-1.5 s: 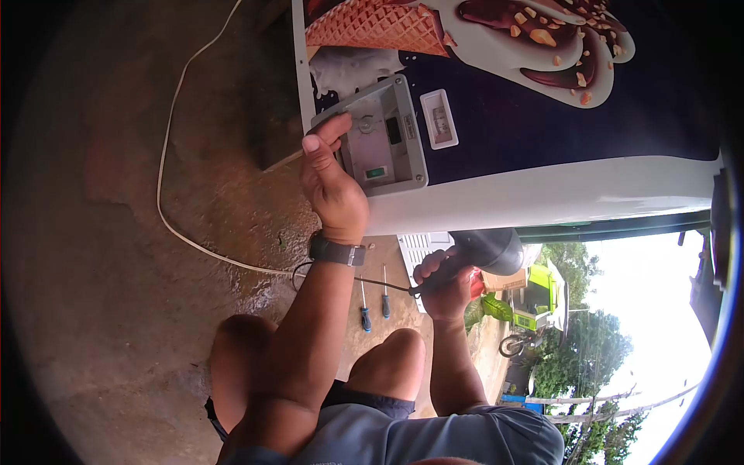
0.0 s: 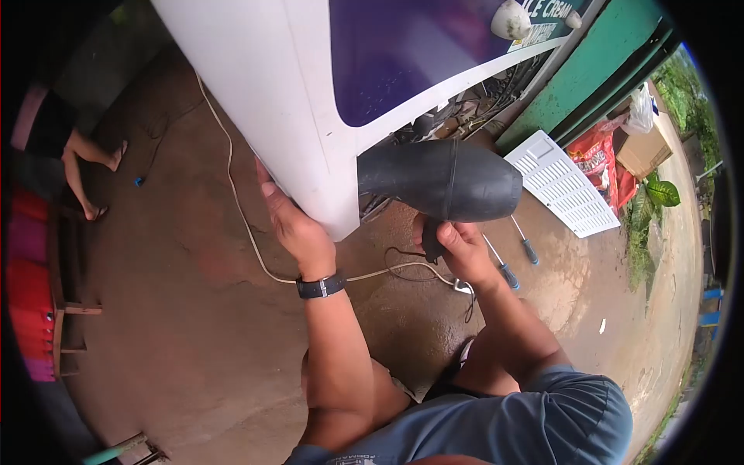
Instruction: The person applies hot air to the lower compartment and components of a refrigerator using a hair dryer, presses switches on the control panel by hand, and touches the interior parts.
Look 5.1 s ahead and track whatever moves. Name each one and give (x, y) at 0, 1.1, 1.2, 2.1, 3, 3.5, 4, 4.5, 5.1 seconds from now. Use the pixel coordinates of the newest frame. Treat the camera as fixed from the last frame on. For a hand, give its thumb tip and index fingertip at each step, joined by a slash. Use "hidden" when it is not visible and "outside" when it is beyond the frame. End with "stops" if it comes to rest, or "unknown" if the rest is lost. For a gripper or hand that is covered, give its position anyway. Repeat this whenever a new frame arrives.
black hair dryer: (444, 180) (408, 196) (411, 196) (415, 194) (424, 191) (428, 179) (430, 182) (440, 187) (428, 195)
left hand: (263, 185)/(273, 152) (264, 196)/(265, 169) (261, 198)/(264, 170) (260, 198)/(258, 171) (263, 195)/(261, 170) (268, 191)/(272, 166) (273, 188)/(272, 163) (268, 188)/(269, 166) (259, 202)/(259, 177)
right hand: (452, 230)/(423, 212) (425, 246)/(414, 226) (426, 242)/(416, 215) (435, 237)/(423, 212) (441, 233)/(428, 216) (442, 217)/(426, 205) (446, 222)/(428, 211) (453, 226)/(439, 215) (442, 239)/(423, 226)

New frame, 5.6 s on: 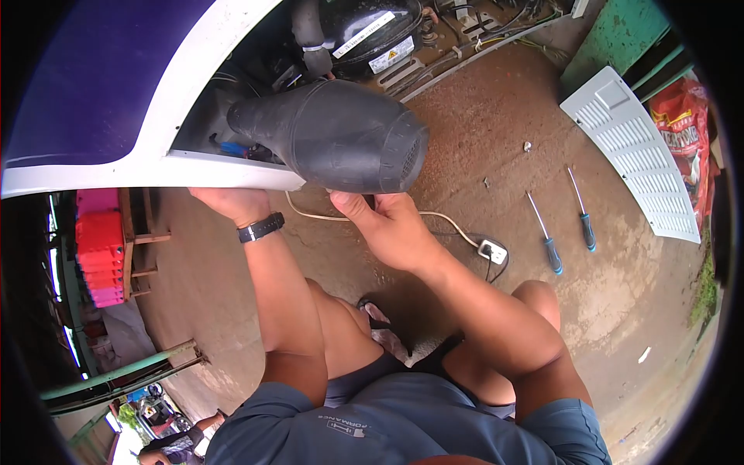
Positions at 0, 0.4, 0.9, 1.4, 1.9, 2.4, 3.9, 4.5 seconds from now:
black hair dryer: (339, 136) (370, 108) (345, 118) (354, 101) (387, 89) (329, 176) (361, 114) (320, 142)
right hand: (333, 197)/(330, 177) (360, 171)/(351, 148) (343, 181)/(336, 162) (356, 164)/(352, 145) (390, 155)/(379, 133) (338, 231)/(328, 211) (365, 169)/(357, 150) (325, 200)/(317, 179)

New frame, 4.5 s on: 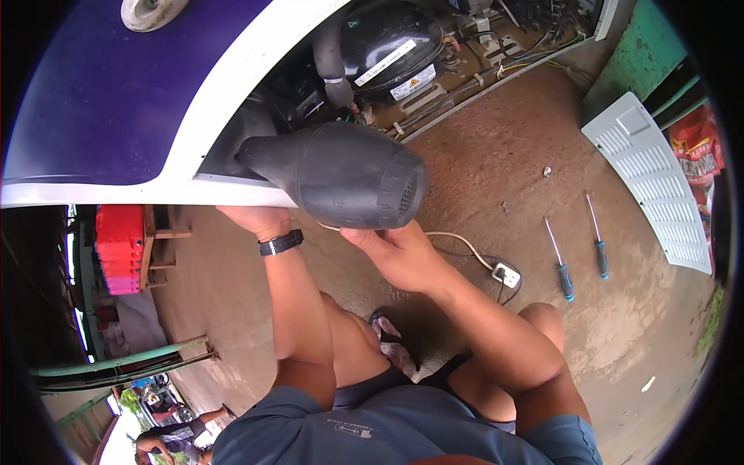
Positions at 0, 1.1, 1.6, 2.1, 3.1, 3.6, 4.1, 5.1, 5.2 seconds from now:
black hair dryer: (341, 172) (325, 177) (321, 175) (320, 179) (334, 176) (305, 194) (313, 189) (324, 192) (325, 191)
left hand: (213, 188)/(219, 161) (210, 189)/(234, 150) (217, 186)/(232, 157) (214, 185)/(224, 155) (298, 237)/(356, 183) (247, 217)/(284, 166) (251, 218)/(293, 163) (262, 225)/(304, 163) (263, 224)/(305, 163)
right hand: (343, 229)/(336, 207) (332, 234)/(330, 204) (336, 235)/(335, 196) (336, 238)/(333, 203) (344, 233)/(340, 206) (341, 240)/(336, 203) (532, 41)/(532, 8) (521, 16)/outside (534, 6)/outside

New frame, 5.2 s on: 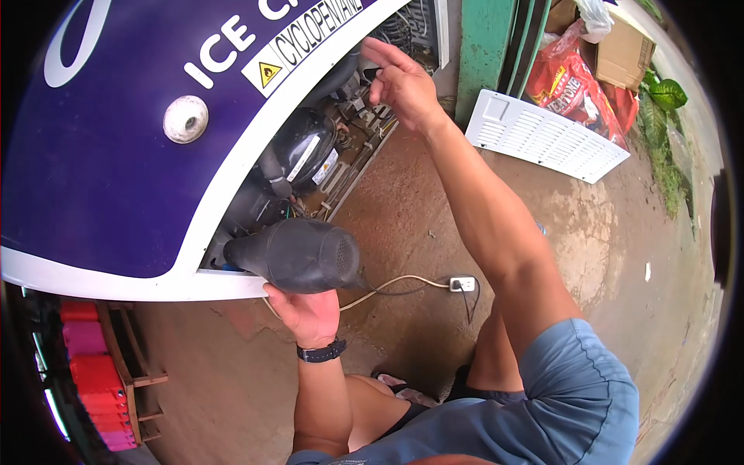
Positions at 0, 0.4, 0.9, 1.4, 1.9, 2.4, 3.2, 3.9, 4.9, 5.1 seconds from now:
right hand: (386, 76)/(377, 58) (384, 93)/(390, 84) (412, 107)/(397, 102) (336, 291)/(320, 246) (320, 286)/(309, 262) (316, 283)/(306, 262) (313, 286)/(301, 268) stops

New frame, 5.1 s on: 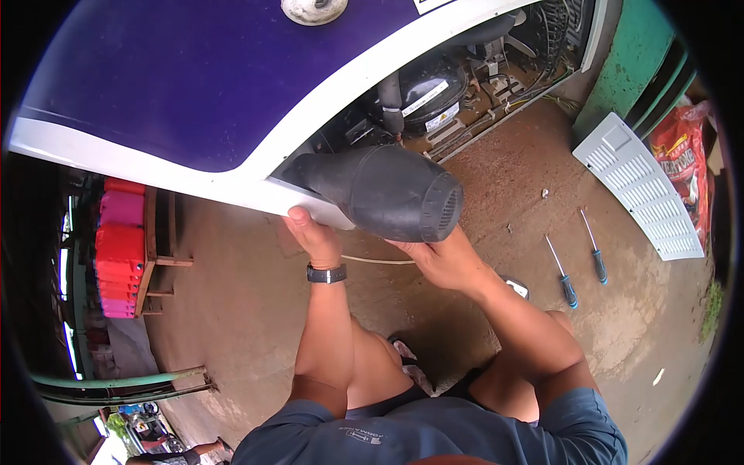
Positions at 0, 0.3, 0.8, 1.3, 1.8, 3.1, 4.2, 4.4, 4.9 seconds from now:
black hair dryer: (382, 192) (380, 192) (386, 197) (382, 212) (383, 205) (387, 208) (386, 211) (395, 207) (397, 209)
left hand: (291, 215)/(291, 181) (291, 215)/(291, 180) (293, 212)/(290, 180) (329, 242)/(359, 191) (326, 222)/(367, 177) (333, 230)/(374, 183) (324, 234)/(359, 188) (312, 224)/(339, 218) (289, 219)/(275, 189)
right hand: (392, 241)/(388, 218) (391, 241)/(388, 218) (398, 245)/(399, 217) (402, 244)/(404, 202) (588, 94)/(573, 78) (571, 40)/(562, 31) (402, 255)/(398, 218) (412, 251)/(402, 228) (411, 257)/(403, 233)

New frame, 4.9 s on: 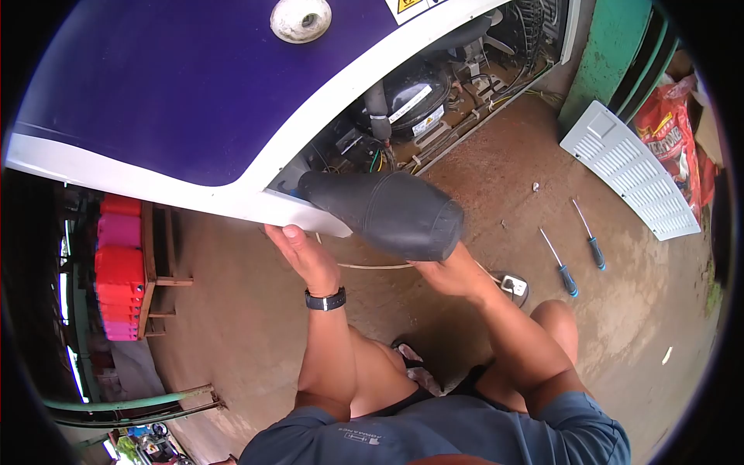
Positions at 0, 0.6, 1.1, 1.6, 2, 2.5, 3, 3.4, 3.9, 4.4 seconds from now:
black hair dryer: (391, 213) (383, 206) (383, 206) (381, 204) (381, 204) (378, 203) (376, 203) (373, 203) (369, 197) (373, 184)
left hand: (287, 229)/(271, 201) (301, 215)/(272, 196) (300, 219)/(273, 198) (302, 221)/(271, 200) (300, 221)/(277, 196) (297, 223)/(306, 199) (298, 221)/(312, 203) (295, 218)/(318, 210) (296, 218)/(309, 206) (312, 201)/(298, 194)
right hand: (407, 258)/(398, 235) (398, 252)/(390, 229) (398, 250)/(394, 227) (396, 247)/(392, 223) (395, 246)/(389, 225) (396, 247)/(390, 228) (394, 245)/(392, 223) (391, 245)/(389, 207) (386, 243)/(385, 197) (387, 235)/(386, 197)

